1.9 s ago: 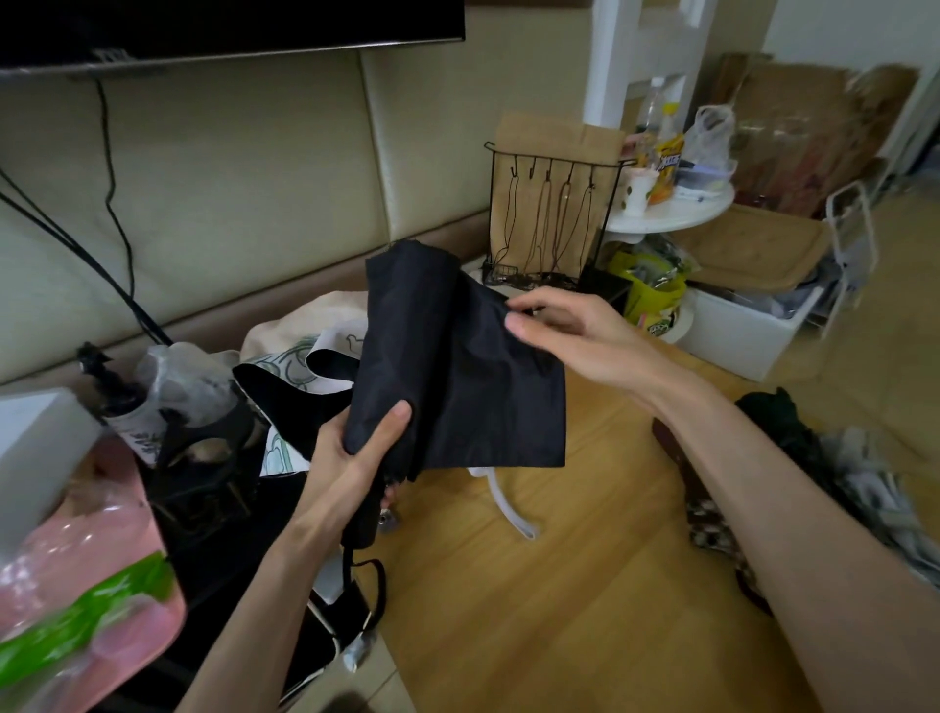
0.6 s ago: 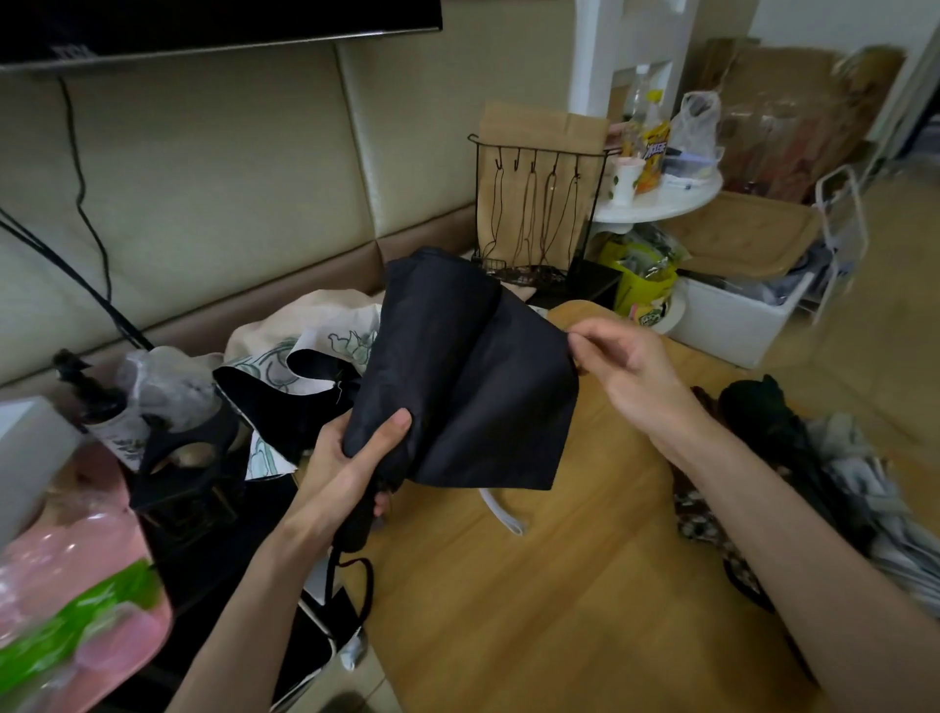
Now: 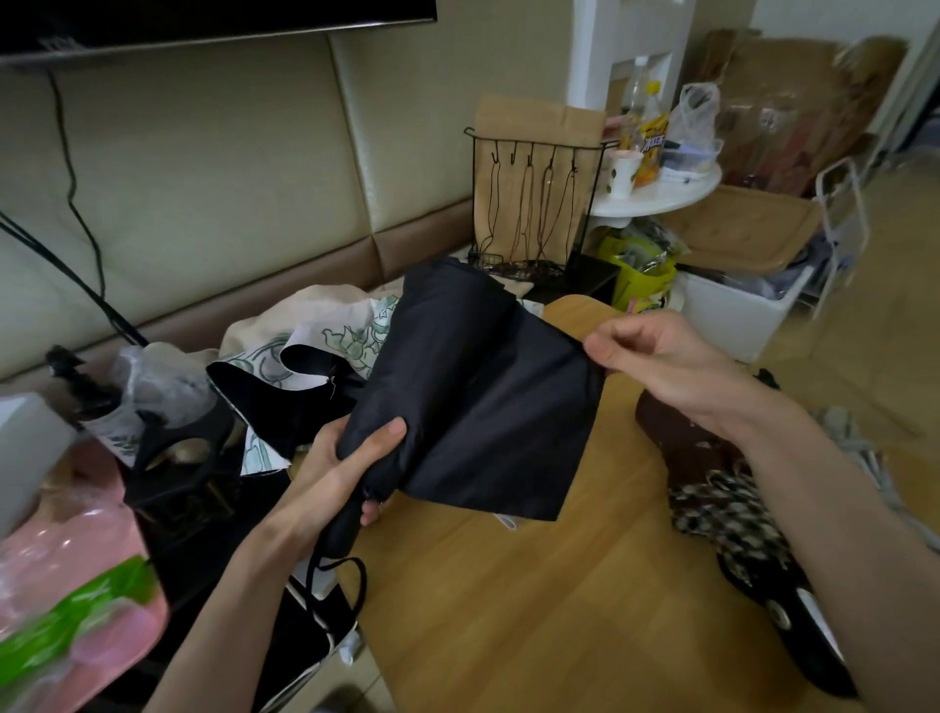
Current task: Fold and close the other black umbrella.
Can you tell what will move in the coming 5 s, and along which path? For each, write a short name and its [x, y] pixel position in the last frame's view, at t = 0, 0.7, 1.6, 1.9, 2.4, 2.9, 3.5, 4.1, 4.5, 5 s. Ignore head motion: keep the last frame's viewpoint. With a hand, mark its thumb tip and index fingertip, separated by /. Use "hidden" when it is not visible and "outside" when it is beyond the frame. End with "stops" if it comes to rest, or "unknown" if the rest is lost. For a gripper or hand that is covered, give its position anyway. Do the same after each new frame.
black folding umbrella: [419, 394] [400, 382] [402, 373] [396, 370] [415, 383] [434, 389] [421, 389] [424, 389] [421, 387] [427, 392]
left hand: [409, 425]/[389, 448] [390, 417]/[374, 437] [400, 393]/[383, 428] [397, 392]/[389, 421] [411, 409]/[400, 424] [431, 403]/[429, 411] [406, 395]/[422, 405] [401, 400]/[419, 424] [423, 413]/[429, 427] [405, 409]/[425, 439]
right hand: [588, 339]/[571, 360] [552, 338]/[546, 340] [529, 385]/[521, 382] [527, 377]/[521, 362] [574, 313]/[563, 320] [482, 309]/[475, 322] [469, 291]/[476, 255] [453, 265]/[450, 261] [422, 258]/[437, 264] [431, 286]/[449, 289]

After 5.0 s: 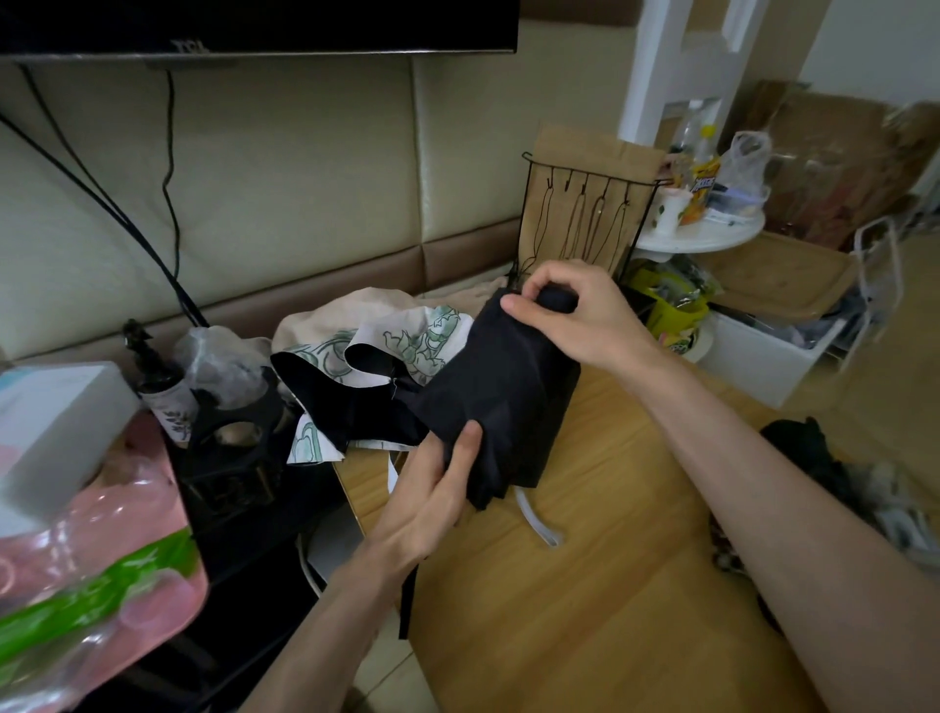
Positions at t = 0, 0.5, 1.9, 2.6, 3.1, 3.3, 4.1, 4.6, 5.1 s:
black folding umbrella: [492, 404] [501, 410] [478, 398] [491, 407] [490, 409] [489, 404] [511, 439] [498, 421] [503, 396]
left hand: [474, 418]/[484, 449] [481, 424]/[486, 442] [483, 418]/[474, 395] [502, 443]/[477, 403] [500, 445]/[481, 404] [498, 436]/[476, 402] [546, 507]/[494, 424] [513, 441]/[496, 409] [464, 398]/[478, 396]
right hand: [505, 303]/[520, 308] [507, 318]/[520, 306] [583, 352]/[604, 314] [617, 384]/[610, 365] [611, 380]/[614, 370] [590, 412]/[594, 367] [516, 381]/[517, 359] [537, 310]/[532, 303] [527, 426]/[540, 393]

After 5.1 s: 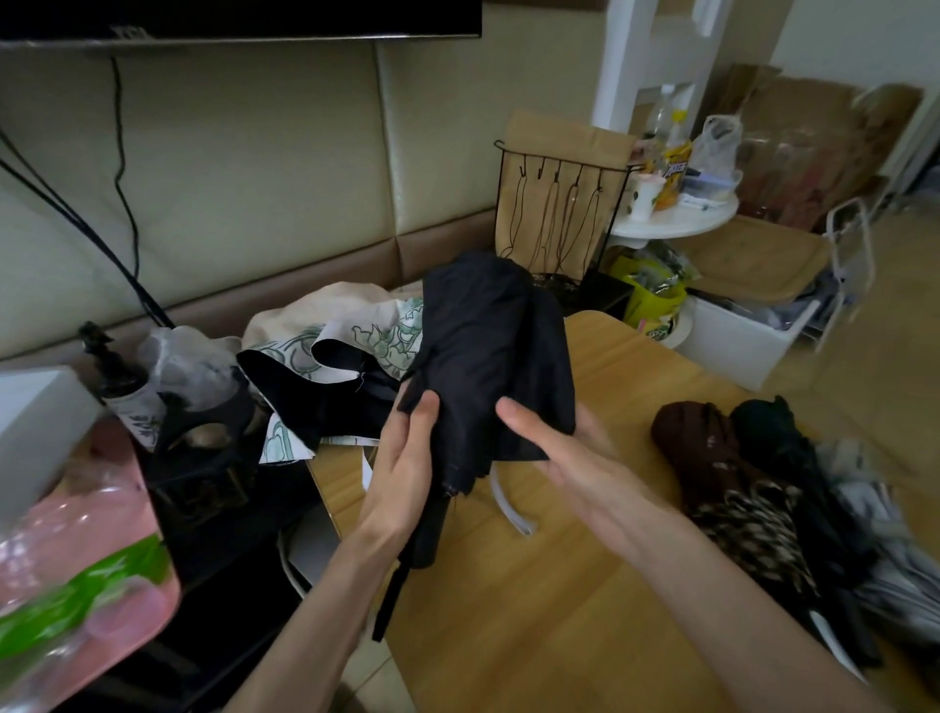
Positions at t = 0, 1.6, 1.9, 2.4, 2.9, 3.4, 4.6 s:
black folding umbrella: [470, 385] [508, 371] [514, 398] [522, 404] [528, 377] [514, 421] [502, 429]
left hand: [431, 389]/[447, 387] [558, 340]/[423, 297] [494, 319]/[452, 310] [473, 372]/[452, 378] [451, 364]/[405, 357] [525, 472]/[528, 321] [447, 434]/[456, 396]
right hand: [491, 414]/[507, 381] [502, 439]/[548, 356] [522, 454]/[553, 368] [544, 455]/[554, 367] [524, 423]/[555, 363] [534, 424]/[532, 380] [513, 471]/[500, 409]

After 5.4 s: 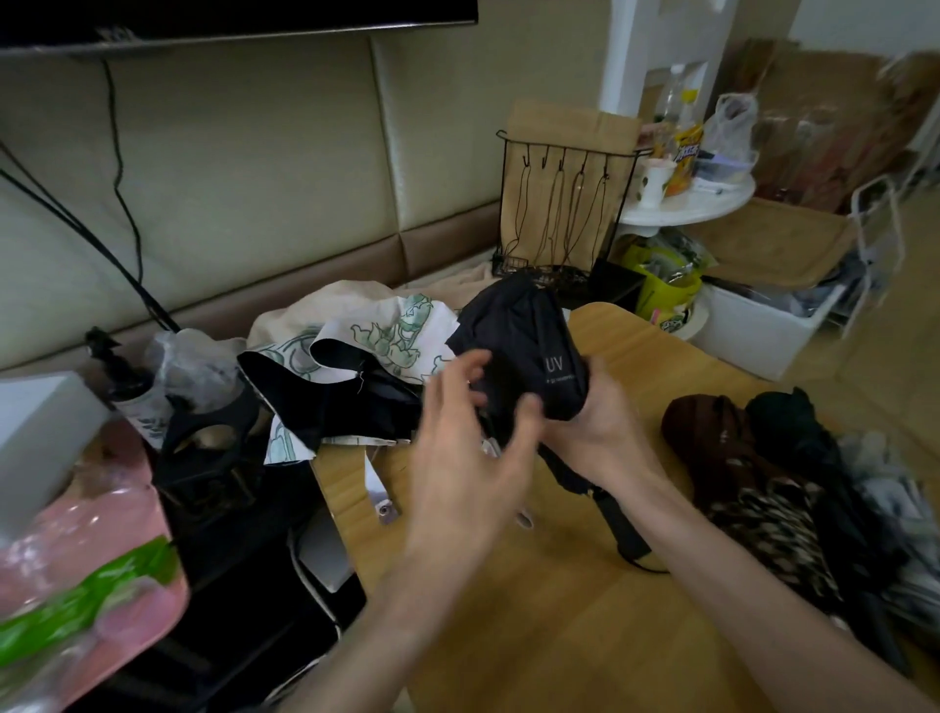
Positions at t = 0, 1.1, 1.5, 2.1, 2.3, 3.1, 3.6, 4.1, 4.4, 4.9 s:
black folding umbrella: [540, 375] [421, 386] [411, 385] [419, 385] [416, 393] [459, 426] [442, 425] [473, 434] [485, 420] [459, 415]
left hand: [543, 404]/[488, 352] [445, 348]/[425, 342] [418, 340]/[417, 339] [434, 349]/[424, 342] [433, 353]/[449, 348] [502, 408]/[486, 387] [472, 392]/[450, 386] [493, 424]/[483, 400] [515, 425]/[488, 369] [498, 414]/[480, 417]
right hand: [511, 413]/[553, 370] [461, 463]/[494, 369] [456, 467]/[464, 433] [465, 459]/[459, 421] [471, 451]/[483, 493] [539, 380]/[527, 371] [543, 383]/[536, 380] [511, 397]/[500, 386] [530, 391]/[516, 386] [542, 395]/[530, 402]

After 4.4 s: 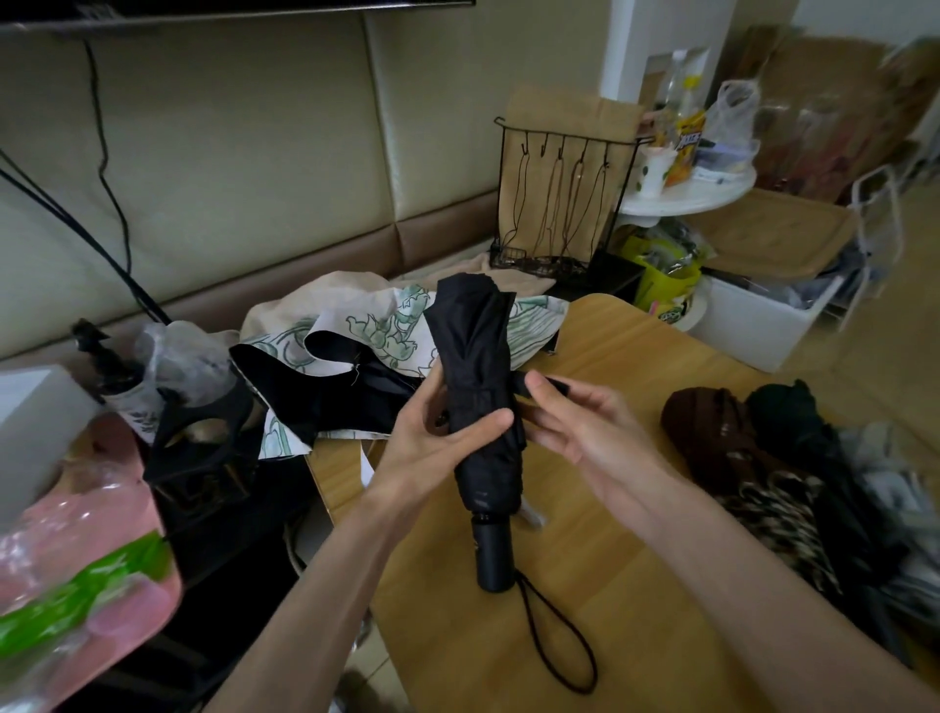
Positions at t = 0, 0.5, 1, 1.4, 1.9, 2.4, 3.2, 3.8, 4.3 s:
black folding umbrella: [482, 415] [455, 409] [441, 399] [449, 402] [453, 407] [473, 412] [459, 420] [461, 434] [458, 447]
left hand: [513, 419]/[486, 362] [496, 408]/[477, 411] [478, 393]/[449, 393] [468, 418]/[435, 404] [481, 409]/[442, 401] [508, 421]/[476, 400] [477, 388]/[486, 399] [505, 429]/[493, 402] [508, 448]/[491, 428]
right hand: [528, 384]/[514, 379] [540, 388]/[528, 396] [490, 396]/[500, 414] [462, 394]/[463, 424] [456, 410]/[466, 402] [460, 403]/[479, 371] [515, 370]/[522, 335] [546, 364]/[546, 364] [524, 387]/[532, 362]

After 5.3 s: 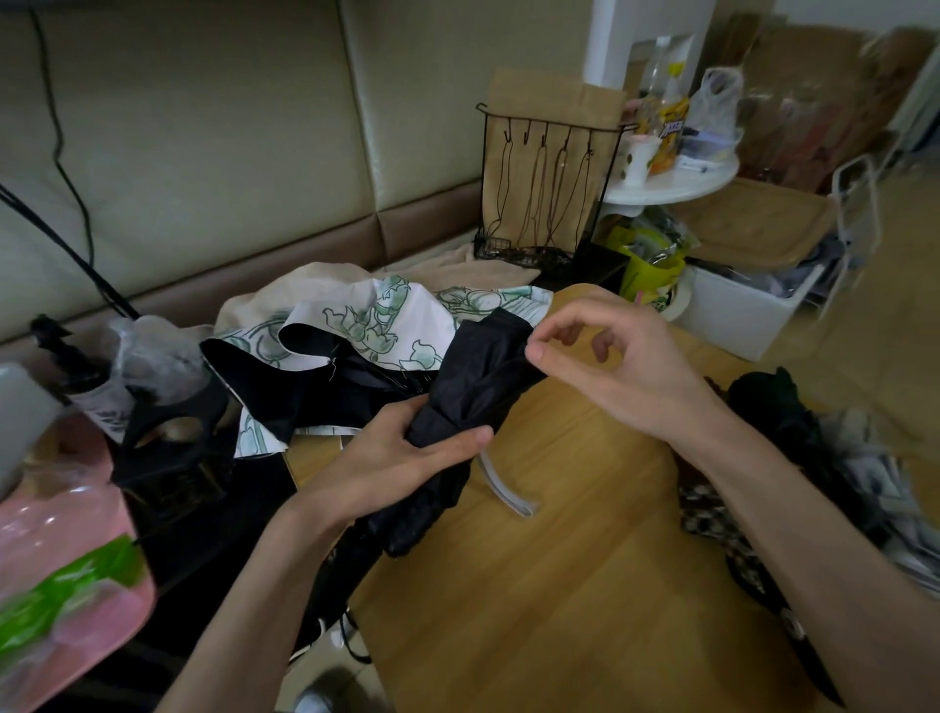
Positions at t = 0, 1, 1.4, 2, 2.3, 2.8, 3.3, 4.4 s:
black folding umbrella: [444, 438] [452, 442] [446, 445] [451, 436] [462, 426] [463, 439] [460, 429] [461, 425]
left hand: [487, 434]/[482, 418] [497, 457]/[488, 417] [497, 453]/[479, 416] [497, 453]/[481, 408] [493, 452]/[442, 401] [514, 454]/[480, 411] [497, 450]/[462, 404] [489, 441]/[440, 384]
right hand: [532, 355]/[531, 348] [515, 351]/[523, 374] [513, 375]/[510, 381] [522, 354]/[524, 335] [506, 369]/[515, 356] [519, 350]/[526, 341] [511, 377]/[531, 360] [511, 370]/[524, 361]

